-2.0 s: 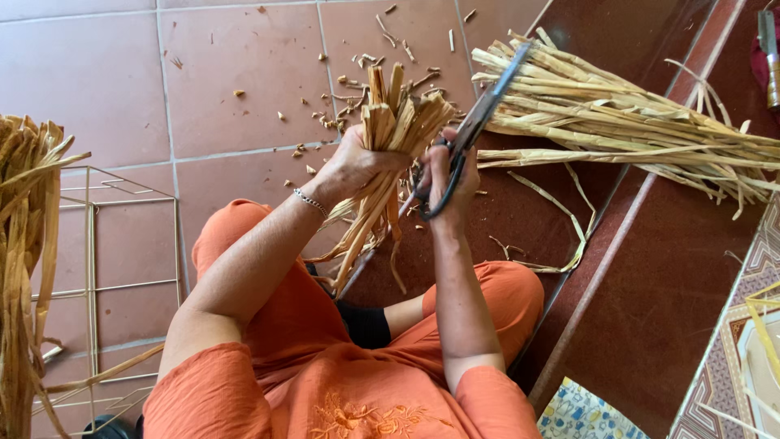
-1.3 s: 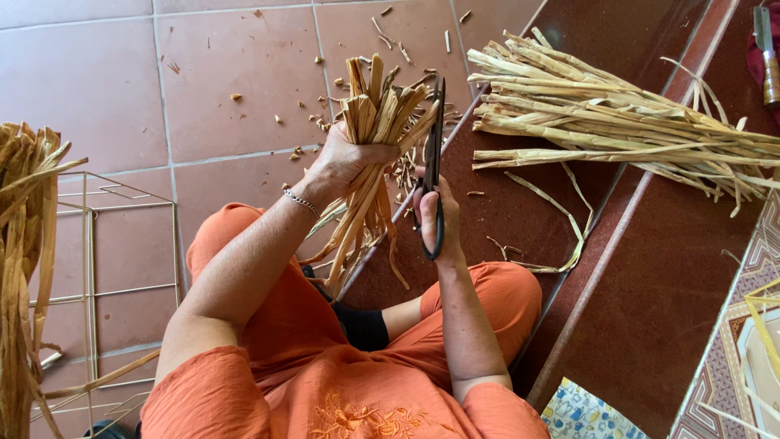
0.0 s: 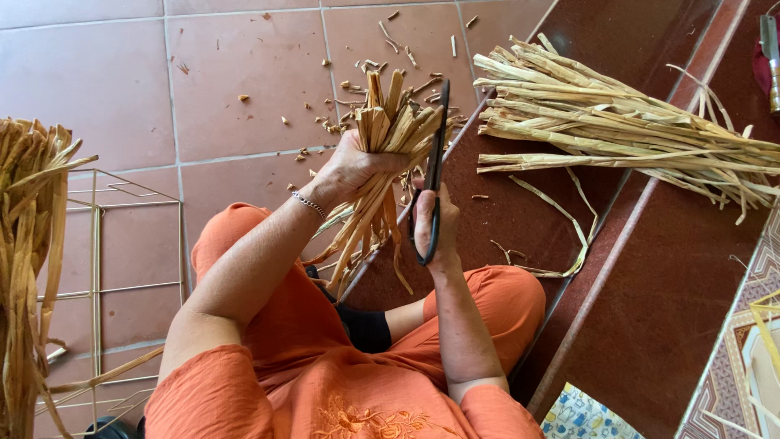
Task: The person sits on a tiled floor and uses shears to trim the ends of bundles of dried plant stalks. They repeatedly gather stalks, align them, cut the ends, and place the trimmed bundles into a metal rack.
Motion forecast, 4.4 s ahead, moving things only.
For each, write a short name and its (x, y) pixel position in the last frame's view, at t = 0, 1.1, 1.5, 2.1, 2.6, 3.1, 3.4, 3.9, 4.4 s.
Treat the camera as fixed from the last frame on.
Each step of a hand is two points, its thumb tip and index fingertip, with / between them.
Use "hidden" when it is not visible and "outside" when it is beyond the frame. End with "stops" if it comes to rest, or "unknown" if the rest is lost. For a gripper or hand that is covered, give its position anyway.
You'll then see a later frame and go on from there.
black-handled metal shears: (434, 178) (458, 147) (463, 136) (490, 131) (451, 155) (434, 168) (432, 168) (444, 163) (471, 139)
left hand: (406, 162)/(406, 148) (404, 152)/(396, 132) (408, 174)/(415, 124) (415, 177)/(420, 142) (403, 149)/(404, 127) (402, 150)/(402, 129) (400, 152)/(403, 130) (408, 156)/(412, 136) (418, 191)/(428, 142)
right hand: (427, 192)/(415, 184) (406, 161)/(433, 140) (415, 152)/(439, 126) (437, 144)/(465, 122) (448, 174)/(431, 152) (426, 190)/(421, 162) (423, 188)/(419, 166) (413, 177)/(424, 164) (421, 153)/(449, 131)

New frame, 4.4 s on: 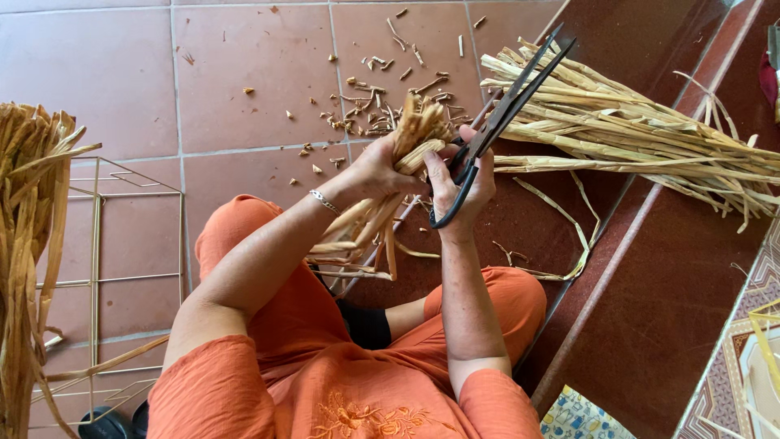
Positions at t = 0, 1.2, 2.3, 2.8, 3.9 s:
black-handled metal shears: (483, 140) (457, 154) (483, 145) (467, 191) (447, 191)
small bundle of dried stalks: (396, 168) (382, 155) (351, 118) (326, 101) (339, 121)
left hand: (426, 190)/(439, 141) (405, 147)/(395, 125) (375, 100)/(369, 71) (356, 88)/(346, 73) (344, 81)/(348, 88)
right hand: (431, 152)/(460, 132) (433, 181)/(465, 133) (456, 154)/(485, 135) (457, 201)/(477, 184) (340, 160)/(348, 141)

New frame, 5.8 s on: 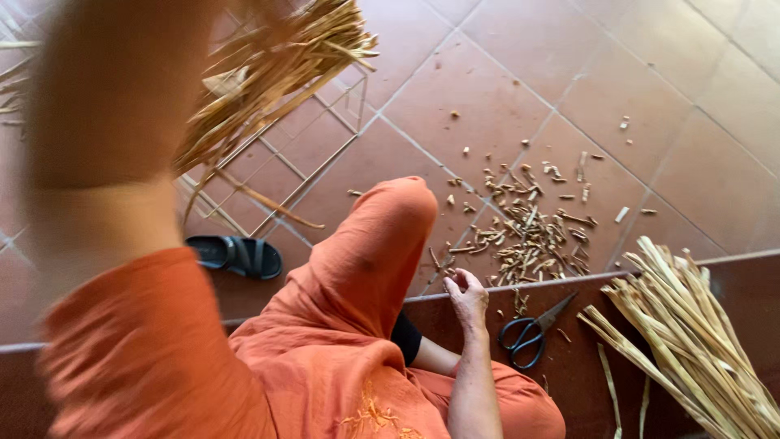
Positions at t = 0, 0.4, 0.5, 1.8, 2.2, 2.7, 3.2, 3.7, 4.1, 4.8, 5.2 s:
small bundle of dried stalks: (256, 24) hidden hidden (218, 56) (227, 50) (227, 50) hidden hidden hidden hidden hidden
thick bundle of golden dried stalks: (262, 85) (262, 85) (262, 85) (262, 85) (262, 85) (262, 85) (233, 112) (236, 106) (219, 111) (250, 120) (265, 109)
single long dried stalk: hidden hidden hidden hidden (343, 73) (440, 77) (587, 121) (453, 131) (356, 136) (316, 160) (341, 170)
right hand: (447, 276)/(459, 266) (449, 280)/(457, 270) (446, 284)/(453, 273) (333, 84)/(331, 74) (340, 70)/(342, 65) (533, 28)/(530, 27) (646, 59)/(657, 43) (468, 139)/(465, 124) (369, 142)/(357, 131) (299, 128)/(293, 125) (321, 120)/(312, 104)

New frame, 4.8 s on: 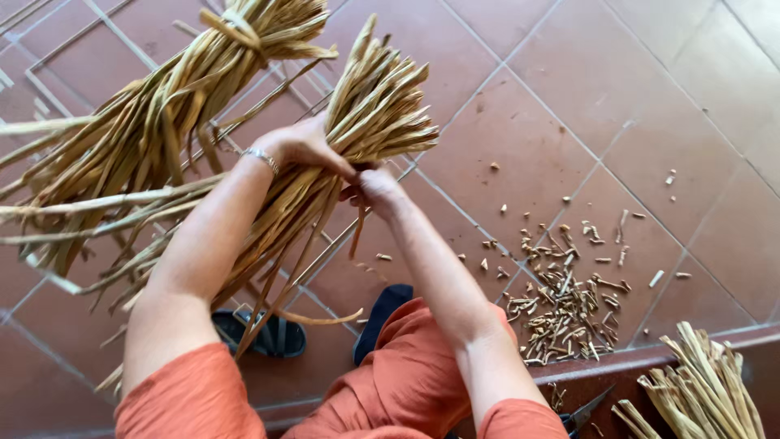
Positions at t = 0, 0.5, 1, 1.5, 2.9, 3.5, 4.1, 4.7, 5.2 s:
thick bundle of golden dried stalks: (307, 177) (332, 185) (466, 311) (512, 310) (492, 287) (487, 326) (536, 315) (496, 303) (482, 331)
single long dried stalk: (361, 207) (396, 233) (493, 326) (516, 323) (525, 403) (595, 343) (515, 299) (514, 329) (518, 322)
left hand: (352, 175)/(359, 123) (374, 179)/(386, 148) (471, 313)/(493, 288) (531, 313)/(552, 282) (497, 299)/(539, 267) (500, 342)/(547, 337) (529, 328)/(549, 261) (498, 308)/(530, 276) (494, 295)/(503, 290)
right hand: (347, 174)/(340, 169) (382, 182)/(373, 163) (488, 329)/(498, 307) (537, 321)/(537, 301) (541, 420)/(533, 376) (608, 337)/(606, 328) (553, 294)/(542, 288) (513, 353)/(519, 346) (511, 354)/(521, 353)

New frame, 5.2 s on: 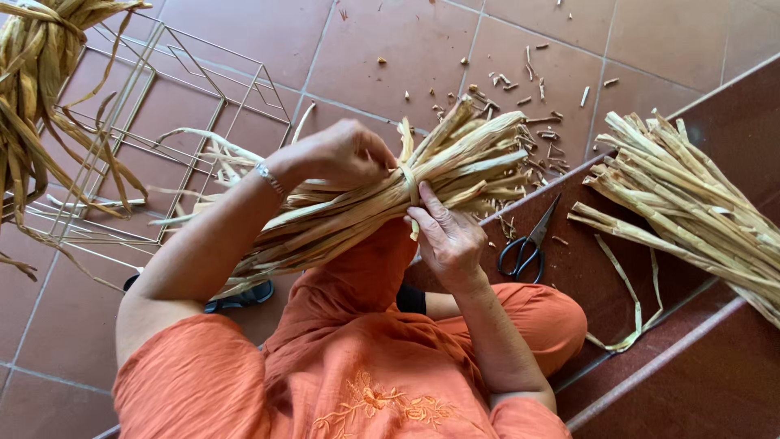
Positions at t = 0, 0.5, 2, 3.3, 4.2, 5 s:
thick bundle of golden dried stalks: (366, 205) (382, 199) (395, 220) (388, 224) (381, 226) (347, 212)
single long dried stalk: (411, 183) (426, 188) (405, 203) (410, 205) (418, 197) (390, 183)
left hand: (382, 171)/(393, 162) (416, 179)/(419, 168) (407, 182)/(406, 165) (395, 207)/(404, 199) (403, 193)/(383, 189) (357, 239)/(347, 162)
right hand: (412, 215)/(414, 208) (436, 208)/(428, 198) (402, 215)/(411, 212) (420, 212)/(419, 209) (435, 206)/(439, 206) (461, 237)/(463, 232)

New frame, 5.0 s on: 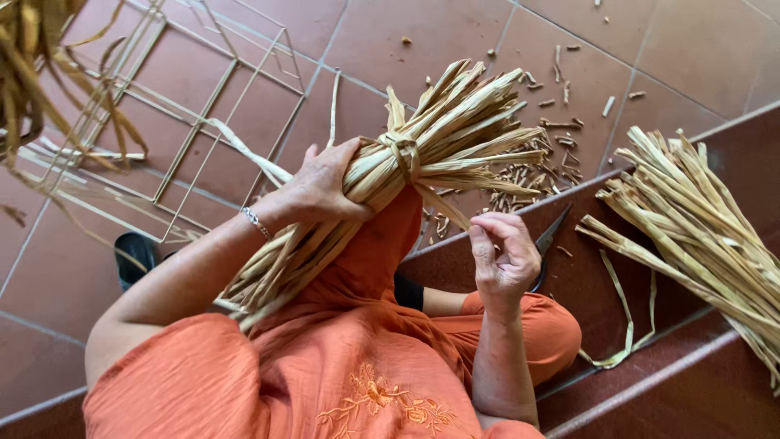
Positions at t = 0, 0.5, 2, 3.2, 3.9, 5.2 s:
thick bundle of golden dried stalks: (360, 189) (398, 210) outside hidden hidden hidden
bundle of pale dried stalks: (692, 238) (692, 238) (692, 238) (692, 238) (692, 238) (705, 298)
single long dried stalk: (408, 165) (444, 187) hidden hidden hidden hidden
left hand: (367, 217)/(366, 139) (390, 249)/(393, 154) outside (402, 71)/(418, 39) (483, 202)/(496, 186) (481, 257)/(500, 230)
right hand: (472, 227)/(475, 222) (447, 221)/(432, 163) (381, 113)/(366, 109) (579, 248)/(582, 244) (635, 286)/(654, 235) (701, 275)/(724, 262)

